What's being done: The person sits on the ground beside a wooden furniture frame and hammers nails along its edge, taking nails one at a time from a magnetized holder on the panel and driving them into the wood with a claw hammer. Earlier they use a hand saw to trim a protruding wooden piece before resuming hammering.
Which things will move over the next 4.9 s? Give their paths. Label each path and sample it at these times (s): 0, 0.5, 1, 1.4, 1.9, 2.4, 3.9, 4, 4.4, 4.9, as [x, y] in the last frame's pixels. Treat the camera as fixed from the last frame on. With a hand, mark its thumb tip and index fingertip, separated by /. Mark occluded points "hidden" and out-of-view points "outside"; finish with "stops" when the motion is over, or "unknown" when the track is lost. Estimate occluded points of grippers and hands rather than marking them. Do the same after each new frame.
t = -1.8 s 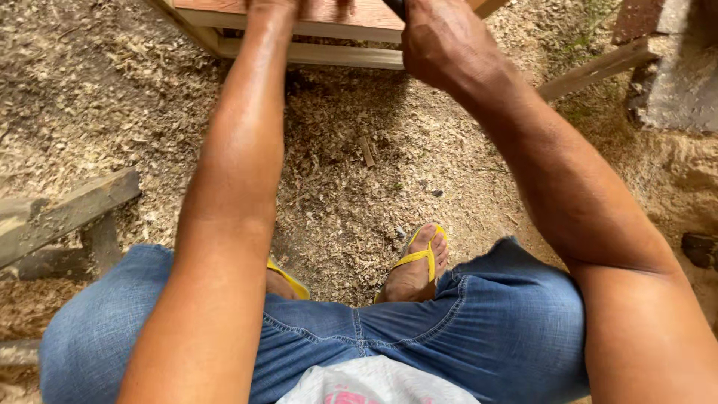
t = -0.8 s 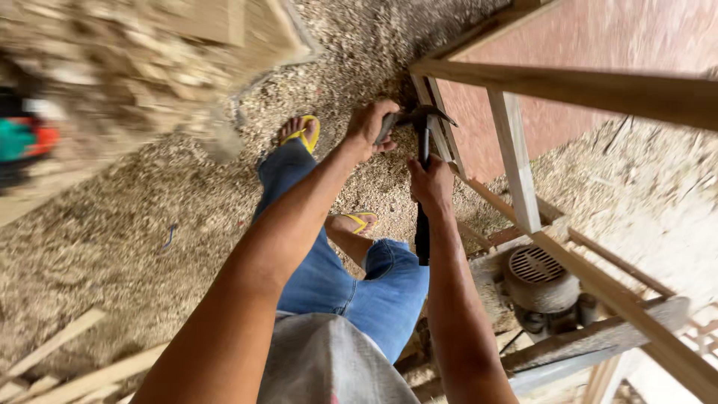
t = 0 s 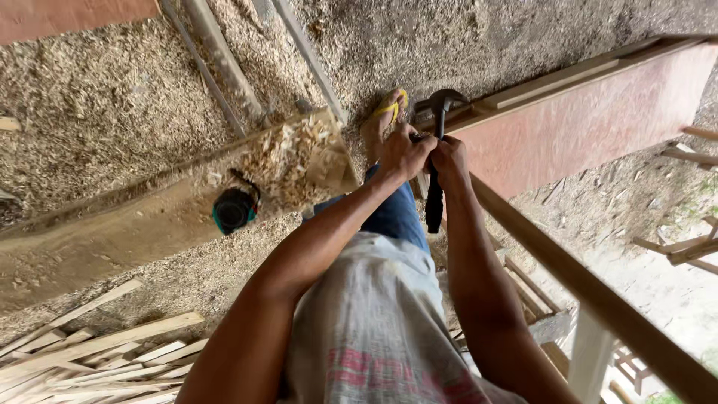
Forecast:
claw hammer with black handle: [438, 144] [506, 111] [574, 41] [545, 79] [563, 52] [512, 70] [448, 100] stops
round magnetic holder covered in nails: [416, 139] [474, 26] [535, 34] [573, 40] [560, 47] [529, 70] [473, 129] stops
left hand: [434, 138]/[413, 132] [501, 23]/[472, 31] [593, 1]/outside [567, 58]/[561, 41] [552, 53]/[549, 47] [518, 74]/[518, 69] [470, 143]/[466, 146] stops
right hand: [428, 132]/[425, 144] [490, 86]/[493, 104] [583, 11]/[578, 24] [558, 69]/[551, 74] [571, 55]/[565, 49] [524, 67]/[516, 61] [455, 102]/[450, 99] [456, 101]/[451, 96] stops

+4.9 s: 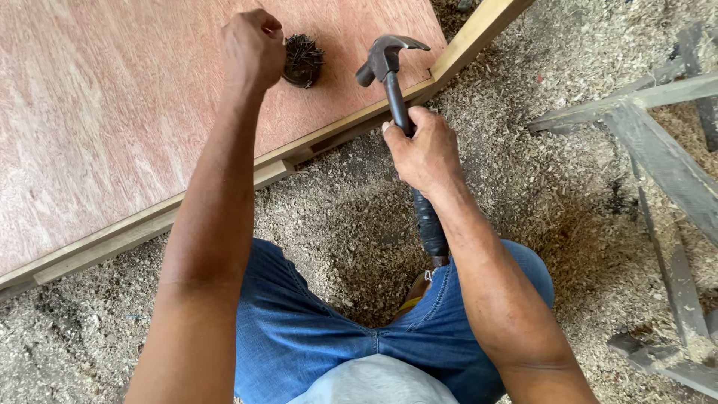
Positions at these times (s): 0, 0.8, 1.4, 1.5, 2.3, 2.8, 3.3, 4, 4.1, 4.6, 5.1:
claw hammer with black handle: [405, 128] [457, 120] [444, 135] [446, 131] [419, 145] [425, 136] [416, 129] [432, 113] [438, 113] [420, 130] [412, 127]
small metal nail: [269, 31] [329, 65] [367, 86] [369, 88] hidden hidden [381, 94] stops
left hand: [273, 32]/[277, 29] [362, 60]/[373, 53] [368, 86]/[371, 86] [370, 85]/[373, 89] [378, 93]/[375, 88] [381, 88]/[376, 88] [367, 115]/[367, 93] [370, 113]/[368, 94] [370, 113]/[369, 92] [374, 111]/[370, 91] [375, 110]/[370, 93]
right hand: [386, 126]/[402, 142] [436, 112]/[448, 129] [426, 127]/[440, 142] [428, 125]/[440, 137] [401, 143]/[417, 151] [407, 130]/[423, 142] [415, 122]/[420, 143] [437, 118]/[427, 129] [441, 119]/[432, 127] [417, 123]/[419, 129] [413, 120]/[413, 136]

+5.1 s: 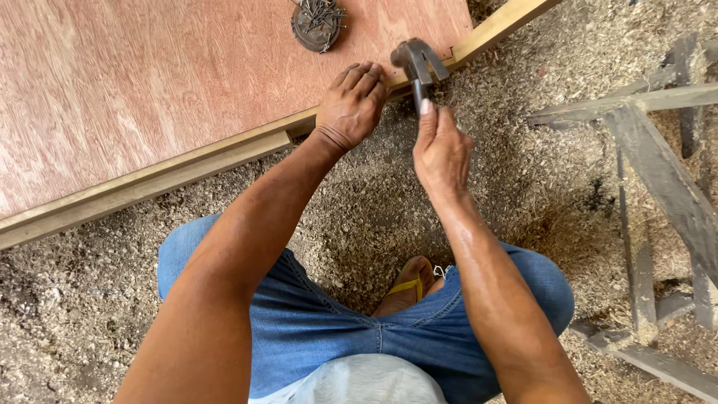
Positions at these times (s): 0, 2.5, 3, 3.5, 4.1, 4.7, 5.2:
claw hammer with black handle: [425, 112] [412, 116] [419, 122] [416, 128] [401, 131] [404, 123] [414, 115]
left hand: [384, 90]/[381, 71] [287, 3]/[299, 11] [321, 67]/[327, 64] [338, 78]/[344, 80] [337, 75]/[341, 80] [340, 74]/[341, 80] [324, 77]/[327, 80]
right hand: [428, 105]/[425, 122] [408, 97]/[405, 125] [413, 101]/[411, 128] [409, 115]/[418, 143] [389, 120]/[401, 143] [396, 122]/[403, 135] [404, 114]/[406, 122]

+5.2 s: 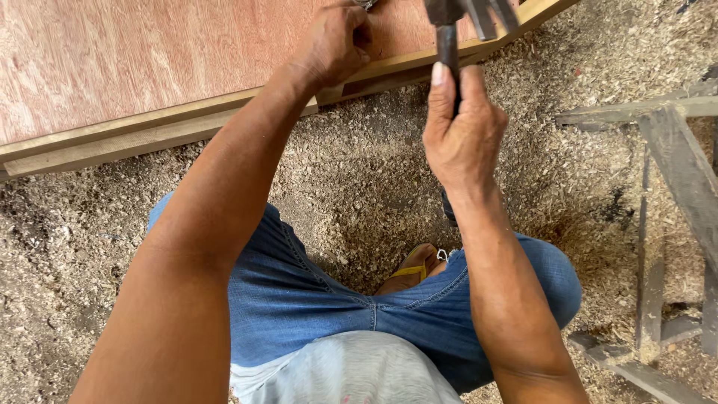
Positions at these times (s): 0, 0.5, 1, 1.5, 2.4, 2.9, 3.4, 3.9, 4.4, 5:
claw hammer with black handle: [449, 81] [432, 84] [413, 91] [419, 87] [404, 95] [434, 90] [393, 100] [380, 102] [384, 94] [392, 79]
right hand: [439, 77]/[439, 90] [420, 86]/[423, 86] [409, 90]/[416, 106] [411, 88]/[418, 93] [395, 89]/[406, 105] [429, 66]/[426, 102] [387, 97]/[399, 113] [370, 99]/[384, 114] [373, 87]/[387, 110] [378, 75]/[393, 97]

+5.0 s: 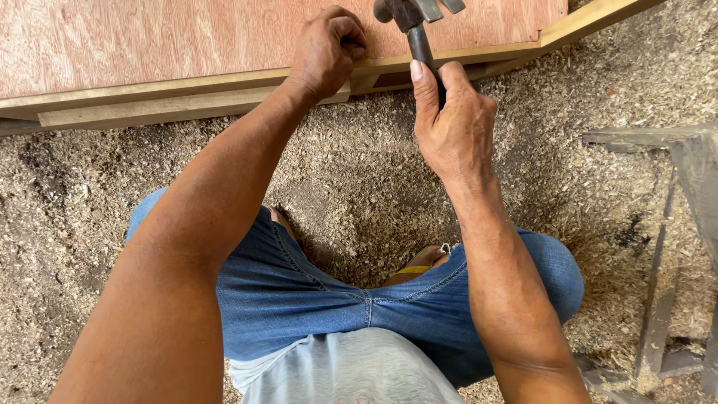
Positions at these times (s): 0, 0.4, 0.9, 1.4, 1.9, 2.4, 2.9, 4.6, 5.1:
claw hammer with black handle: [431, 76] [407, 95] [406, 92] [405, 87] [409, 77] [421, 76] [399, 93] stops
left hand: [356, 47]/[360, 48] [364, 44]/[359, 52] [361, 48]/[358, 50] [356, 48]/[353, 45] [348, 43]/[348, 39] [342, 42]/[342, 41] [342, 44]/[333, 43] unknown
right hand: [418, 71]/[428, 95] [397, 89]/[411, 109] [396, 88]/[409, 111] [396, 83]/[409, 106] [401, 81]/[409, 98] [412, 81]/[419, 73] [389, 93]/[405, 110] [382, 90]/[397, 106] [385, 83]/[393, 106]

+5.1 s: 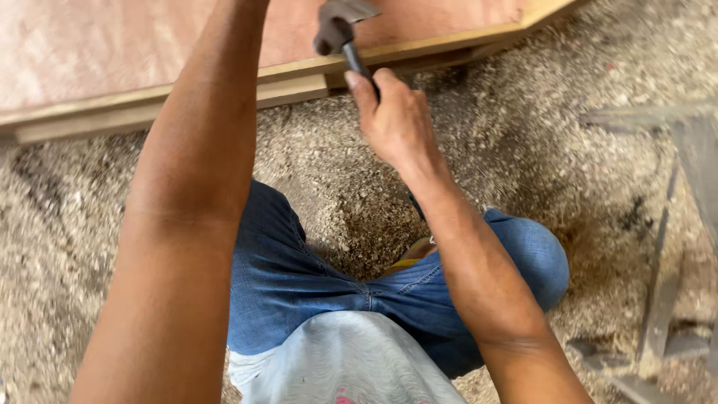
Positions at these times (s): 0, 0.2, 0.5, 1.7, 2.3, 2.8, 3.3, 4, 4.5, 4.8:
claw hammer with black handle: [369, 85] [366, 73] [381, 64] [380, 82] [473, 90] [481, 89] [454, 88] [362, 63] [354, 68] [328, 86]
right hand: [356, 80]/[368, 103] [350, 53]/[364, 82] [366, 34]/[369, 60] [365, 43]/[370, 72] [475, 40]/[467, 67] [480, 55]/[475, 82] [437, 61]/[446, 84] [353, 12]/[349, 45] [331, 39]/[349, 66] [309, 75]/[330, 94]

